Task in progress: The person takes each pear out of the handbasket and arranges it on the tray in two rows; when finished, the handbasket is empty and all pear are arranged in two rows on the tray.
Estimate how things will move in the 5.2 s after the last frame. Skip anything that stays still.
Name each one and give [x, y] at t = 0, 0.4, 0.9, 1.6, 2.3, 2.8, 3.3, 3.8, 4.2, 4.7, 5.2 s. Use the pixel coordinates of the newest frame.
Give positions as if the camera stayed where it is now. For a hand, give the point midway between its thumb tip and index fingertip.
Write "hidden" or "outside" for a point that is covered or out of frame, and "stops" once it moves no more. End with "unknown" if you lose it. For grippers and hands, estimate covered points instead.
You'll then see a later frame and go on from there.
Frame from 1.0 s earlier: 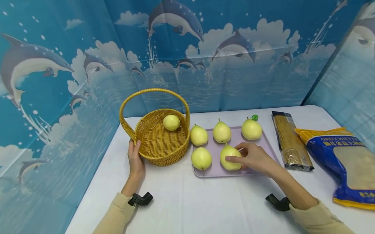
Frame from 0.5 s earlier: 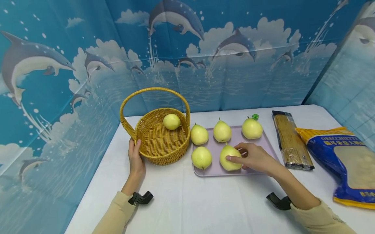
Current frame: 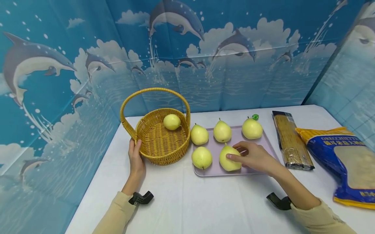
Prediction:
yellow pear: [172, 122] [172, 122] [172, 122] [172, 122] [172, 122] [170, 122] [169, 126] [167, 133] [167, 137] [167, 134] [179, 133]
right hand: [235, 152] [236, 144] [213, 137] [178, 127] [170, 113] [168, 118] [169, 126] [169, 133] [169, 135] [170, 133] [181, 131]

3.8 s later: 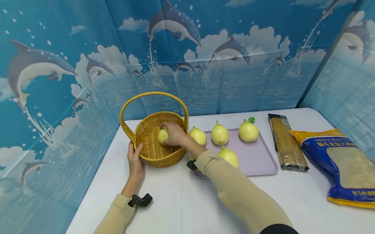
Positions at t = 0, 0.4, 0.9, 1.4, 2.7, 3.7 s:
yellow pear: [165, 136] [166, 139] [166, 136] [177, 135] [243, 144] [260, 153]
right hand: [167, 135] [168, 138] [168, 135] [179, 134] [245, 142] [263, 151]

